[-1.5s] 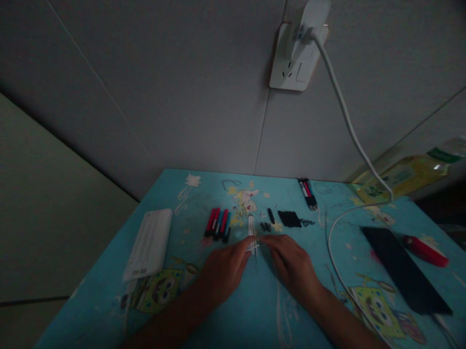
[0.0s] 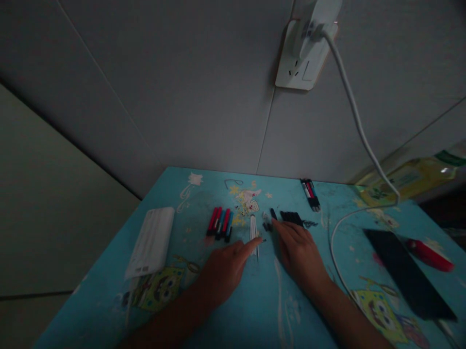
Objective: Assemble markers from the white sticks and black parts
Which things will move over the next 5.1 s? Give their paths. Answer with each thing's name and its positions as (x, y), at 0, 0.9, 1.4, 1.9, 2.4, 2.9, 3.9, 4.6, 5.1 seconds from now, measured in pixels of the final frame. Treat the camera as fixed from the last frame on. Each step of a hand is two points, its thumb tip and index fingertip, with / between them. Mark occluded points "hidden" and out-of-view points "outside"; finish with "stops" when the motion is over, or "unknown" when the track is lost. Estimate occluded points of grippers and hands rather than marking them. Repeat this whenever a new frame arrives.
white pen refill: (261, 241) (258, 244) (259, 258) (255, 250) (255, 250) (258, 252) hidden hidden hidden
black pen grip section: (273, 214) (278, 214) (279, 216) (278, 231) (260, 254) (271, 245) (262, 253) (264, 258) (258, 255)
left hand: (244, 255)/(261, 240) (247, 254)/(257, 245) (253, 263)/(253, 269) (251, 256)/(249, 266) (253, 257)/(255, 261) (254, 259)/(253, 267) (250, 259)/(257, 255) (252, 262)/(260, 257) (251, 262)/(253, 252)
right hand: (283, 239)/(273, 220) (281, 232)/(275, 222) (282, 226)/(280, 223) (287, 237)/(277, 227) (262, 263)/(259, 253) (270, 249)/(269, 246) (267, 258)/(262, 252) (272, 253)/(277, 271) (313, 228)/(312, 226)

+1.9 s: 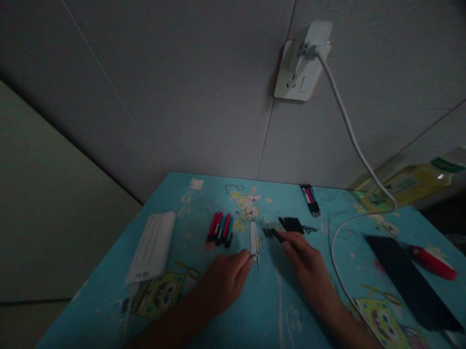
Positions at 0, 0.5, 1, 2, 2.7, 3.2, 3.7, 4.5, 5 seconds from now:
black pen grip section: (277, 236) (260, 258) (270, 250) (262, 258) (264, 263) (259, 260) (258, 258) (254, 265) (257, 272)
left hand: (251, 262)/(249, 271) (253, 262)/(255, 267) (255, 265)/(254, 273) (250, 265)/(257, 260) (252, 268)/(260, 263) (251, 267)/(253, 258) (250, 266)/(253, 259) (251, 263)/(253, 248) (254, 268)/(257, 257)
right hand: (287, 242)/(277, 232) (262, 268)/(259, 258) (270, 254)/(269, 251) (267, 263)/(262, 257) (272, 258)/(277, 276) (313, 233)/(312, 231) (306, 234)/(303, 231) (297, 265)/(290, 241) (285, 268)/(276, 252)

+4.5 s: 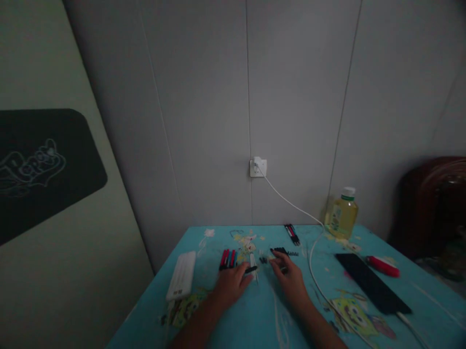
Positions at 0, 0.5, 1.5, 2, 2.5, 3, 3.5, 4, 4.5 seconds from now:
black pen grip section: (251, 269) (254, 275) (254, 275) (255, 271) (255, 274) (256, 276) (257, 278) (257, 279) (263, 280)
left hand: (251, 276)/(252, 267) (254, 281)/(256, 276) (254, 281)/(256, 273) (252, 277)/(251, 273) (254, 280)/(251, 274) (254, 280)/(252, 279) (255, 283)/(252, 282) (254, 283)/(251, 281) (250, 278)/(256, 275)
right hand: (274, 261)/(272, 253) (271, 272)/(267, 266) (272, 271)/(267, 267) (268, 275)/(265, 271) (268, 276)/(264, 274) (266, 279)/(262, 276) (262, 280)/(261, 281) (261, 283)/(260, 279) (267, 273)/(272, 291)

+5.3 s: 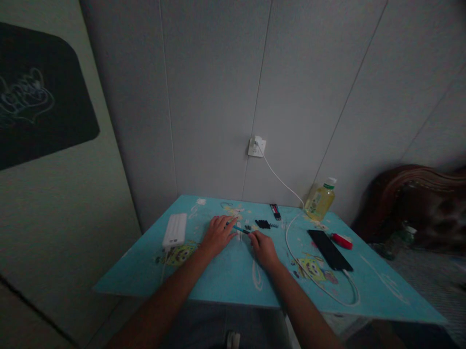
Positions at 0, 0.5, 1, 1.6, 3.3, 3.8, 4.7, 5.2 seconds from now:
blue pen barrel: (238, 229) (240, 232) (233, 225) (235, 216) hidden hidden (243, 224) (243, 224)
black pen grip section: (246, 232) (251, 234) (245, 231) (241, 233) hidden hidden (243, 242) (244, 237)
left hand: (236, 233)/(239, 221) (234, 234)/(235, 231) (230, 226)/(231, 215) (242, 222)/(233, 207) unknown
right hand: (251, 235)/(249, 240) (257, 235)/(256, 241) (251, 237)/(247, 238) (244, 245)/(244, 239) (320, 246)/(328, 240) (319, 244)/(328, 235) (248, 243)/(243, 241) (245, 247)/(242, 248)

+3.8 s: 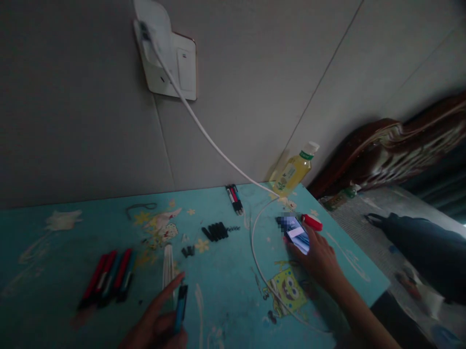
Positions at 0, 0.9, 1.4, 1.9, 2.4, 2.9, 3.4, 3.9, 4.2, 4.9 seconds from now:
blue pen barrel: hidden (166, 302) (164, 302) (167, 296) (234, 199) (241, 197) stops
black pen grip section: hidden outside (168, 341) (217, 253) (240, 211) (241, 209) stops
blue pen barrel: (127, 282) (127, 282) (127, 282) (127, 282) (127, 282) (127, 282) (127, 282) (139, 270) (146, 263) (156, 282)
white pen refill: hidden hidden hidden hidden hidden hidden hidden (172, 271) (178, 265) (185, 263)
right hand: (298, 245)/(307, 226) (181, 336)/(171, 328) outside (174, 339)/(175, 345) (245, 215)/(246, 219) (248, 204)/(252, 208) (233, 222)/(234, 222) (176, 301)/(168, 292) (182, 295)/(180, 297) (198, 277)/(198, 284)

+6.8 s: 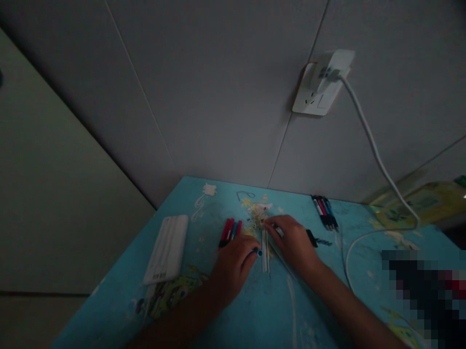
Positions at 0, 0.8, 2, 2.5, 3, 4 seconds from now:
blue pen barrel: (258, 252) (264, 259) (265, 258) (266, 259) (270, 261) (271, 263)
left hand: (254, 252)/(262, 248) (259, 258)/(267, 254) (267, 264)/(266, 257) (267, 265)/(268, 258) (268, 268)/(269, 262) (269, 270)/(270, 263)
right hand: (269, 225)/(266, 226) (290, 265)/(284, 258) (290, 267)/(284, 260) (292, 258)/(289, 254) (291, 259)/(287, 256) (289, 271)/(281, 253)

